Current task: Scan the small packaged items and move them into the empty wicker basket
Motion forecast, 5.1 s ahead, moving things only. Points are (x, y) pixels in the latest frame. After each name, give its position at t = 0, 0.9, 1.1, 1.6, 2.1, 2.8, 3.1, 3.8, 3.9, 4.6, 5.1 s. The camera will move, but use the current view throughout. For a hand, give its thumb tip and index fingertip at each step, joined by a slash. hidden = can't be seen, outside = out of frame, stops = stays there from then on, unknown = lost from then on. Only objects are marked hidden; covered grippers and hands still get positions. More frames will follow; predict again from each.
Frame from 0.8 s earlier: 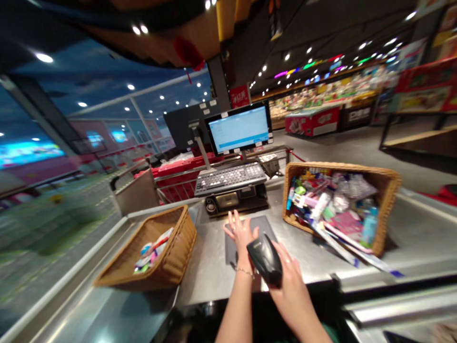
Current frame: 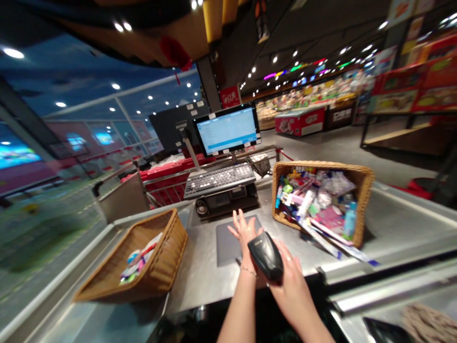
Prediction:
black handheld barcode scanner: (266, 257) (282, 256) (287, 256) (295, 255) (302, 255) (308, 255) (308, 256) (298, 253) (296, 252) (282, 254) (278, 254)
slim white packet with purple end: (321, 239) (321, 239) (321, 239) (321, 239) (321, 239) (321, 239) (321, 238) (286, 224) (284, 224) (267, 223) (262, 221)
left hand: (259, 228)/(256, 221) (276, 226)/(272, 219) (281, 225)/(277, 217) (291, 224)/(286, 216) (296, 224)/(292, 217) (299, 220)/(294, 219) (299, 221)/(297, 220) (282, 213)/(283, 215) (278, 211)/(279, 213) (259, 207)/(259, 209) (254, 207)/(255, 209)
right hand: (270, 268)/(268, 243) (285, 267)/(284, 243) (290, 267)/(289, 244) (299, 266)/(298, 243) (305, 264)/(307, 244) (311, 264)/(312, 244) (312, 265)/(314, 245) (299, 262)/(301, 241) (297, 263)/(299, 241) (288, 269)/(285, 241) (285, 267)/(282, 241)

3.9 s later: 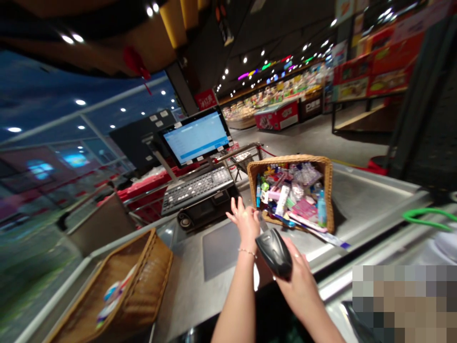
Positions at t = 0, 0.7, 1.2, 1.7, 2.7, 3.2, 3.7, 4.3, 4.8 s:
black handheld barcode scanner: (274, 252) (261, 257) (258, 258) (254, 261) (236, 266) (228, 269) (223, 270) (212, 273) (204, 277)
slim white packet with purple end: (263, 224) (245, 227) (240, 226) (236, 228) (221, 234) (213, 237) (206, 239) (194, 243) (183, 247)
left hand: (255, 213)/(257, 214) (235, 212)/(236, 214) (231, 214)/(232, 215) (225, 215)/(227, 217) (209, 223)/(211, 224) (201, 226)/(203, 227) (193, 229)/(195, 230) (179, 233)/(183, 234) (168, 238)/(172, 239)
right hand: (276, 263)/(276, 240) (268, 271)/(263, 243) (265, 270)/(261, 243) (260, 272)/(256, 246) (246, 279)/(237, 252) (240, 282)/(230, 254) (233, 283)/(223, 256) (223, 285)/(212, 260) (214, 288)/(203, 264)

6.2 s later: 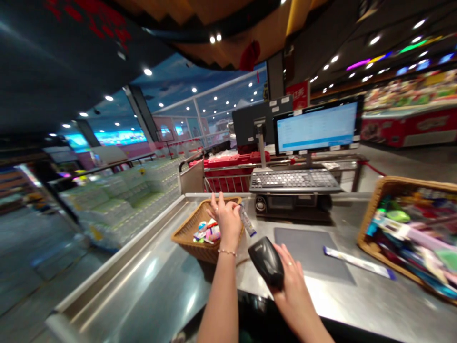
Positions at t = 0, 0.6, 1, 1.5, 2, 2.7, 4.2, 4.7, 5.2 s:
black handheld barcode scanner: (267, 263) (255, 265) (250, 264) (245, 265) (246, 267) (260, 267) (303, 268) (316, 270) (336, 276)
slim white packet with purple end: (246, 221) (235, 222) (229, 221) (221, 222) (217, 232) hidden hidden hidden hidden
left hand: (237, 207)/(239, 209) (225, 207)/(226, 209) (219, 207)/(221, 208) (206, 206)/(208, 207) (201, 210)/(199, 206) (236, 214)/(234, 206) (282, 221)/(280, 212) (293, 224)/(292, 214) (311, 227)/(310, 217)
right hand: (278, 279)/(267, 251) (266, 282)/(256, 252) (261, 283)/(251, 251) (257, 283)/(246, 252) (257, 284)/(247, 253) (272, 285)/(261, 253) (312, 283)/(307, 255) (326, 285)/(320, 257) (345, 292)/(340, 263)

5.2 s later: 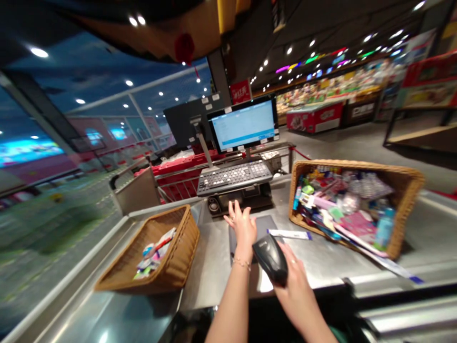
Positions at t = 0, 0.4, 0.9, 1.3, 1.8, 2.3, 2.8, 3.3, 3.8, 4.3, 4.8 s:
black handheld barcode scanner: (271, 260) (281, 261) (295, 263) (299, 265) (302, 266) (304, 266) (303, 266) (296, 266) (300, 265) (295, 266) (284, 267)
slim white packet with purple end: (289, 233) (289, 233) (289, 233) (289, 233) (289, 233) (293, 235) (293, 236) (280, 223) (278, 222) (274, 220) (265, 220)
left hand: (252, 219)/(251, 210) (263, 220)/(262, 211) (277, 224)/(277, 216) (281, 228)/(282, 221) (283, 233)/(284, 229) (286, 237)/(283, 235) (288, 239)/(286, 238) (271, 230)/(271, 227) (268, 229)/(269, 226) (265, 228)/(265, 226) (256, 229)/(256, 225)
right hand: (277, 272)/(273, 246) (287, 274)/(283, 246) (299, 275)/(296, 249) (304, 276)/(302, 251) (306, 278)/(305, 253) (308, 279)/(307, 256) (308, 280)/(306, 256) (301, 281)/(298, 255) (305, 278)/(303, 252) (299, 278)/(298, 251) (291, 280)/(285, 251)

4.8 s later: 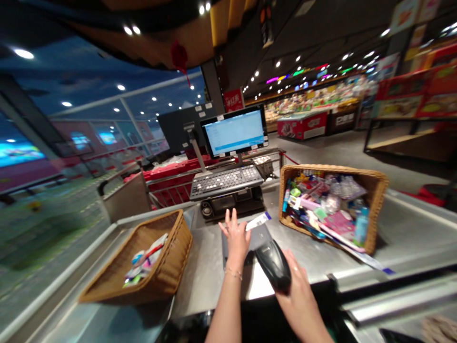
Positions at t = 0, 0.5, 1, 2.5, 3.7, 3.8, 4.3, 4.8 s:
black handheld barcode scanner: (273, 266) (267, 266) (261, 268) (238, 267) (216, 272) (215, 272) (208, 275) (201, 278)
slim white packet with purple end: (256, 222) (250, 222) (245, 223) (227, 224) (208, 227) (207, 228) (199, 230) (192, 232)
left hand: (247, 231)/(248, 228) (242, 232)/(242, 228) (237, 232)/(238, 229) (219, 234)/(220, 231) (199, 240)/(199, 236) (197, 240)/(197, 237) (188, 243)/(190, 239) (181, 245)/(182, 242)
right hand: (280, 279)/(275, 251) (275, 281)/(269, 251) (270, 284)/(263, 251) (247, 281)/(240, 251) (226, 286)/(217, 257) (224, 287)/(215, 257) (217, 288)/(208, 260) (210, 292)/(202, 263)

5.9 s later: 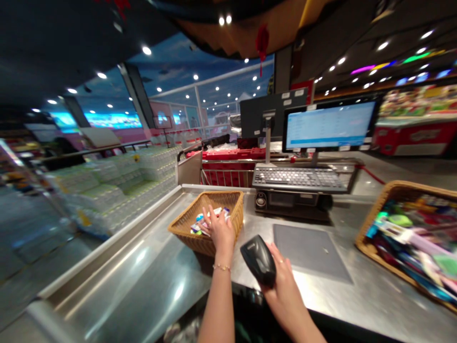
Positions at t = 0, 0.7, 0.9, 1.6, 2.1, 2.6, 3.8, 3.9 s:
black handheld barcode scanner: (258, 261) (269, 263) (273, 264) (287, 263) (295, 262) (302, 264) (325, 267) (326, 268)
left hand: (227, 218)/(226, 212) (244, 222)/(243, 214) (250, 223)/(250, 216) (265, 224)/(264, 217) (274, 225)/(273, 217) (280, 226)/(280, 218) (299, 228)/(301, 220) (301, 228)/(302, 221)
right hand: (267, 278)/(260, 247) (278, 281)/(271, 249) (283, 281)/(274, 249) (296, 278)/(289, 249) (302, 277)/(296, 248) (307, 277)/(303, 250) (330, 281)/(327, 254) (332, 281)/(329, 254)

